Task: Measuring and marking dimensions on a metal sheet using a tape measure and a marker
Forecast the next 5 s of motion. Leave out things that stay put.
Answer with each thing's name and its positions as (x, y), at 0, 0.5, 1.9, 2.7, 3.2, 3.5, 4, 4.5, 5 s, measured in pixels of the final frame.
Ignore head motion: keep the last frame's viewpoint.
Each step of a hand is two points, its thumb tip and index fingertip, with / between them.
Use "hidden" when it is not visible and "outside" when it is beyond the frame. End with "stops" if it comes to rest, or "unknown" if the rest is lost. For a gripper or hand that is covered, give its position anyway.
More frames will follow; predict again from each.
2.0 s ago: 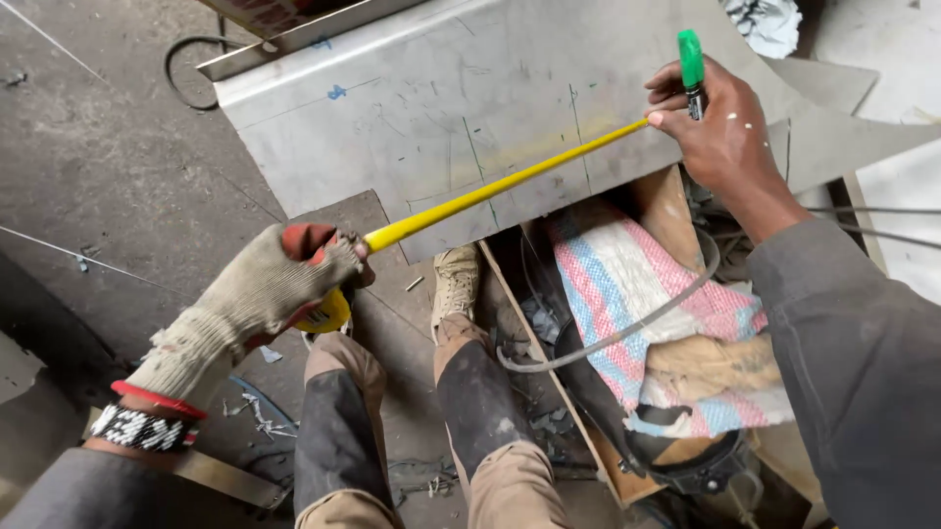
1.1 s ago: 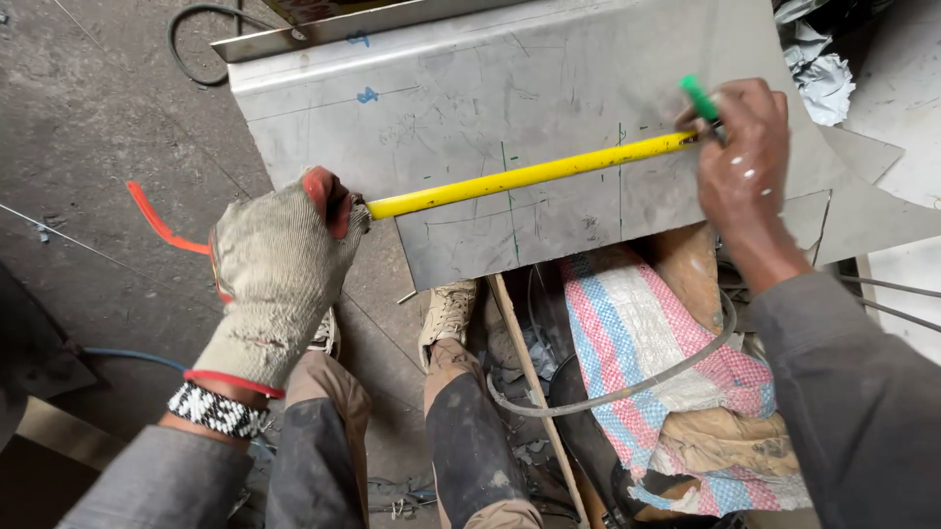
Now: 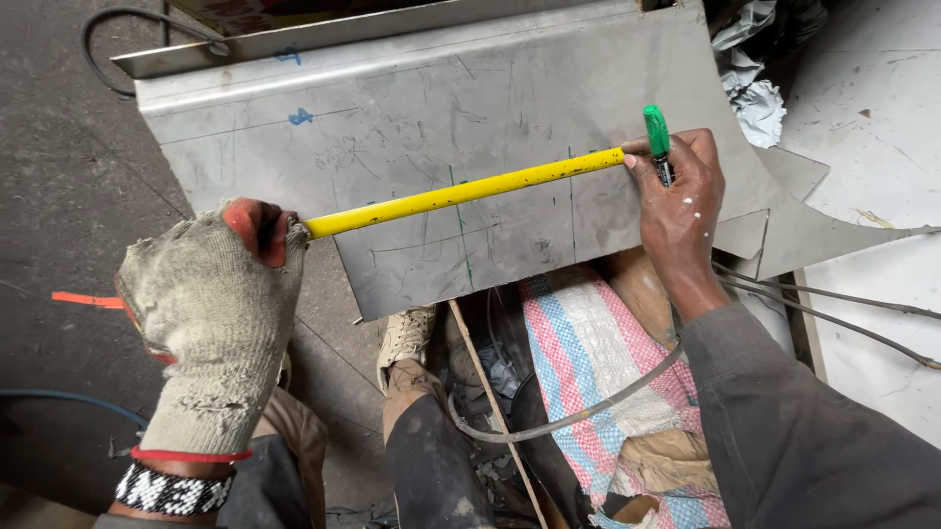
green and black marker: (660, 151) (655, 148) (619, 153) (620, 151) (620, 150) (618, 148) (619, 149) (660, 118) (678, 125)
green marker cap: (656, 128) (651, 127) (606, 135) (613, 131) (614, 130) (611, 128) (612, 129) (668, 97) (749, 101)
left hand: (289, 220)/(271, 242) (271, 233)/(270, 260) (285, 212)/(268, 234) (286, 218)/(277, 225) (299, 208)/(290, 240) (299, 210)/(297, 228) (301, 209)/(302, 232) (308, 212)/(308, 229) (297, 202)/(302, 237)
right hand: (627, 155)/(627, 140) (627, 154)/(626, 137) (605, 161)/(604, 149) (594, 157)/(602, 157) (594, 156)/(600, 156) (592, 150)/(596, 145) (594, 149)/(597, 145) (626, 122)/(603, 136) (635, 105)/(636, 129)

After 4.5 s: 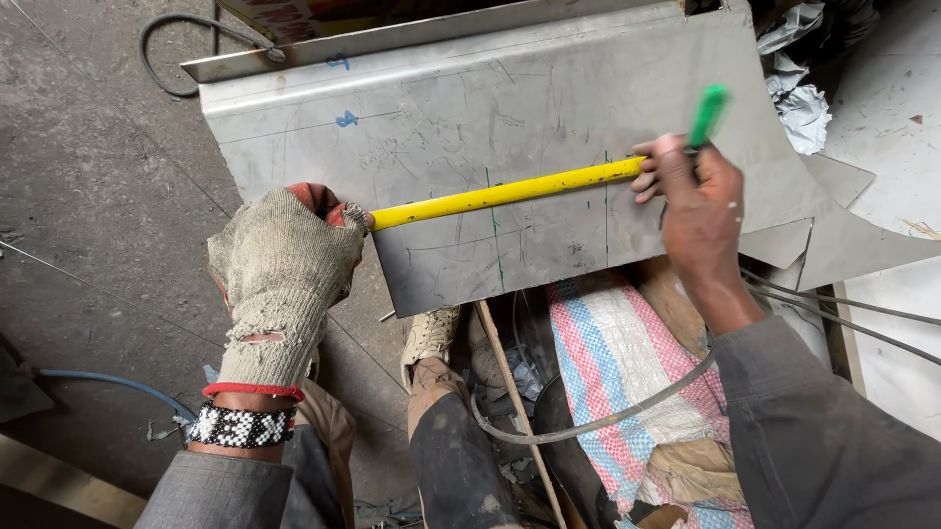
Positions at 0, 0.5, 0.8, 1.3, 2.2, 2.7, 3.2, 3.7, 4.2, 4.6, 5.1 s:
yellow tape measure: (485, 197) (483, 198) (482, 196) (480, 198) (525, 189) (512, 194) (481, 203) (490, 199) (489, 199) (494, 195) (499, 206)
green and black marker: (700, 132) (718, 139) (717, 139) (636, 167) (462, 209) (431, 203) (651, 169) (706, 178) (715, 151) (663, 175) (853, 267)
green marker cap: (709, 112) (793, 118) (794, 121) (698, 159) (502, 204) (469, 194) (703, 160) (754, 188) (788, 142) (722, 173) (863, 306)
left hand: (356, 219)/(354, 234) (346, 209)/(349, 242) (344, 213)/(345, 249) (350, 214)/(350, 228) (343, 214)/(344, 226) (351, 217)/(352, 230) (351, 222)/(352, 235) (360, 228)/(360, 242) (366, 241)/(362, 257) (375, 247)/(366, 266) (350, 261)/(320, 300)
right hand: (665, 136)/(641, 148) (675, 119)/(674, 143) (682, 116)/(679, 138) (583, 153)/(588, 163) (404, 210)/(408, 202) (384, 208)/(386, 204) (600, 157)/(602, 161) (666, 150)/(632, 147) (661, 128)/(652, 147) (598, 161)/(600, 166) (844, 199)/(798, 181)

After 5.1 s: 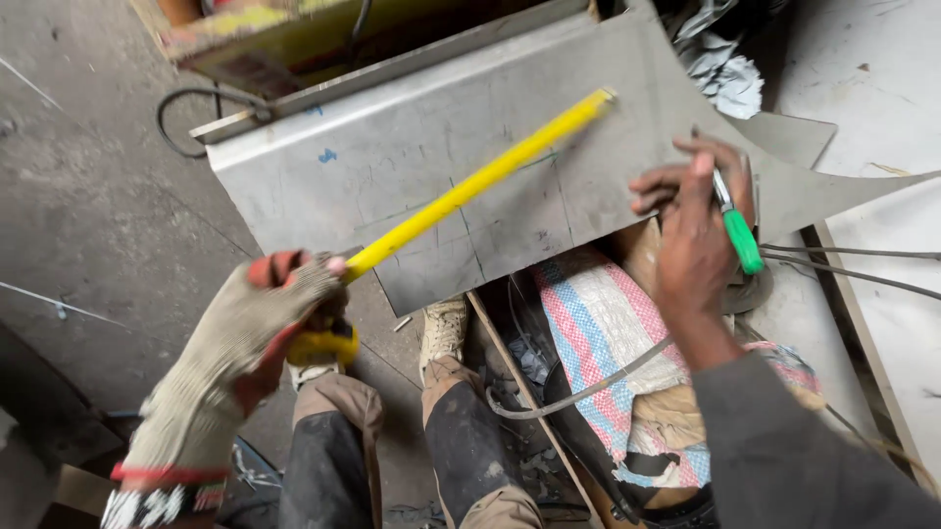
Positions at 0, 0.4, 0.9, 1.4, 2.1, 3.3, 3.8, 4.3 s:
yellow tape measure: (441, 209) (292, 326) (382, 115) outside hidden hidden hidden hidden
green and black marker: (731, 213) (393, 352) (496, 158) (741, 9) hidden hidden hidden hidden
green marker cap: (744, 244) (407, 373) (411, 230) (626, 102) hidden hidden hidden hidden
left hand: (331, 267)/(312, 300) (156, 236)/(268, 229) outside unknown
right hand: (710, 160)/(680, 151) (337, 353)/(342, 306) (334, 176)/(478, 75) (578, 36)/outside unknown

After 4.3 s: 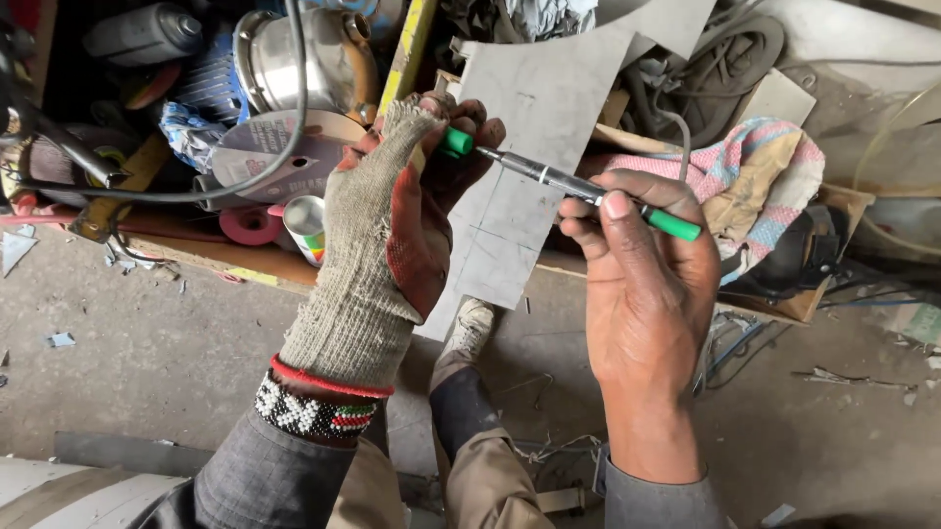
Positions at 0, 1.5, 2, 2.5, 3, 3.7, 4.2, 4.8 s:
yellow tape measure: outside outside outside outside outside outside (400, 191) (532, 288)
green and black marker: (588, 193) (456, 252) (208, 211) outside outside (145, 98) (445, 224) (566, 293)
green marker cap: (457, 143) (404, 202) (159, 190) outside outside outside (436, 168) (575, 275)
left hand: (410, 156)/(452, 127) (374, 202)/(402, 194) outside outside outside outside (419, 139)/(441, 124) (536, 252)/(529, 252)
right hand: (617, 205)/(614, 188) (449, 192)/(442, 207) (164, 171)/(173, 182) outside outside (122, 103)/(139, 82) (440, 187)/(438, 185) (532, 275)/(550, 260)

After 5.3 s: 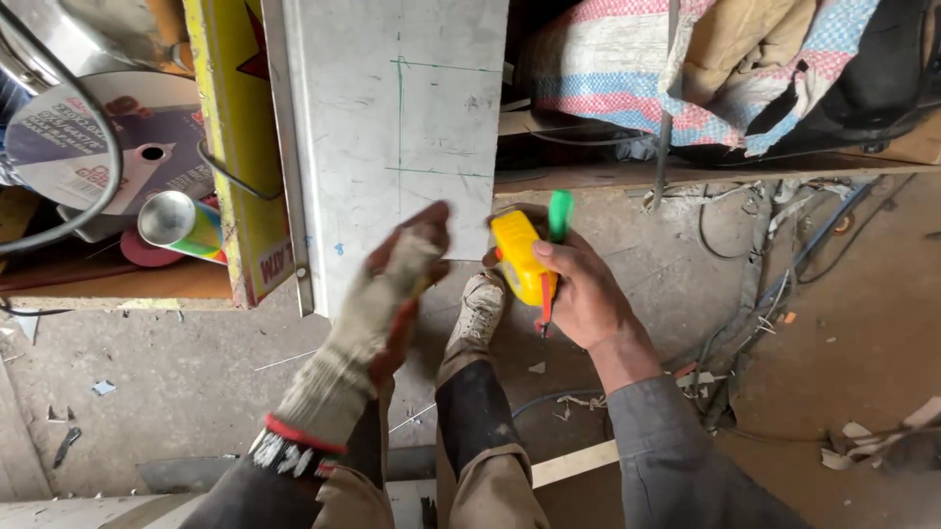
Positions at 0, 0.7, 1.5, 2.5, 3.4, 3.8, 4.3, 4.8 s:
yellow tape measure: (520, 257) (457, 296) (463, 272) (391, 269) (356, 223) (354, 204) stops
green and black marker: (557, 232) (504, 255) (485, 273) (398, 321) (338, 265) (333, 253) stops
green marker cap: (559, 212) (497, 240) (477, 263) (413, 292) (344, 254) (341, 241) stops
left hand: (425, 223)/(441, 205) (485, 242)/(491, 229) (380, 60)/(387, 42) (439, 172)/(477, 96) (408, 147)/(471, 107) (414, 135)/(471, 101) (408, 139)/(468, 108) (401, 141)/(453, 132)
right hand: (526, 237)/(513, 213) (475, 267)/(457, 254) (468, 279)/(451, 279) (385, 285)/(375, 295) (337, 244)/(346, 254) (334, 226)/(338, 230) stops

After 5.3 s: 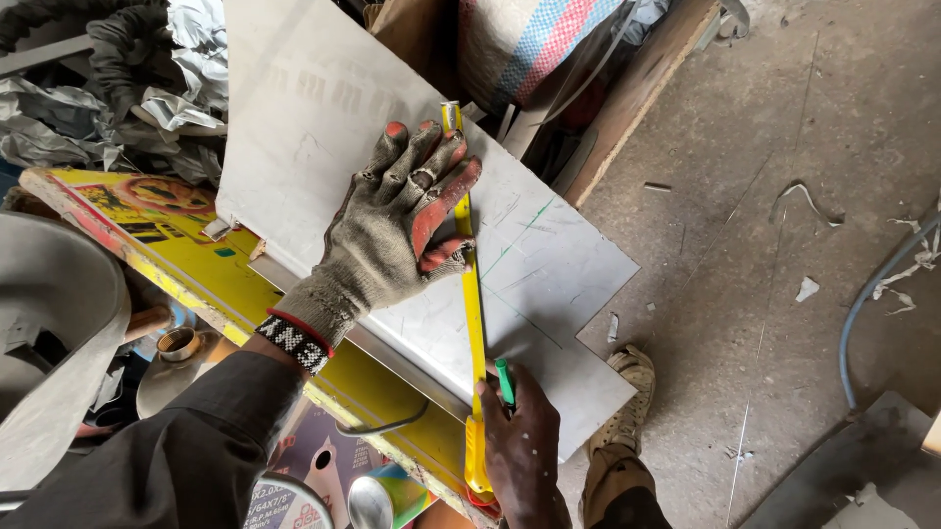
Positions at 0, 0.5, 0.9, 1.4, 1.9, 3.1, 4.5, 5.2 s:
green and black marker: (509, 400) (508, 400) (508, 399) (505, 391) (513, 386) (532, 148) (531, 238) (537, 318)
green marker cap: (506, 382) (504, 381) (503, 379) (502, 372) (512, 365) (572, 169) (564, 257) (569, 345)
left hand: (462, 244)/(476, 165) (462, 243)/(475, 153) (464, 241)/(476, 151) (456, 241)/(472, 149) (462, 248)/(472, 149) (491, 239)/(490, 139) (471, 244)/(467, 138) (470, 239)/(469, 134)
right hand: (486, 382)/(484, 375) (484, 382)/(483, 375) (482, 384)/(483, 378) (483, 381)/(492, 364) (488, 381)/(488, 380) (526, 147)/(524, 128) (524, 239)/(513, 224) (531, 322)/(520, 305)

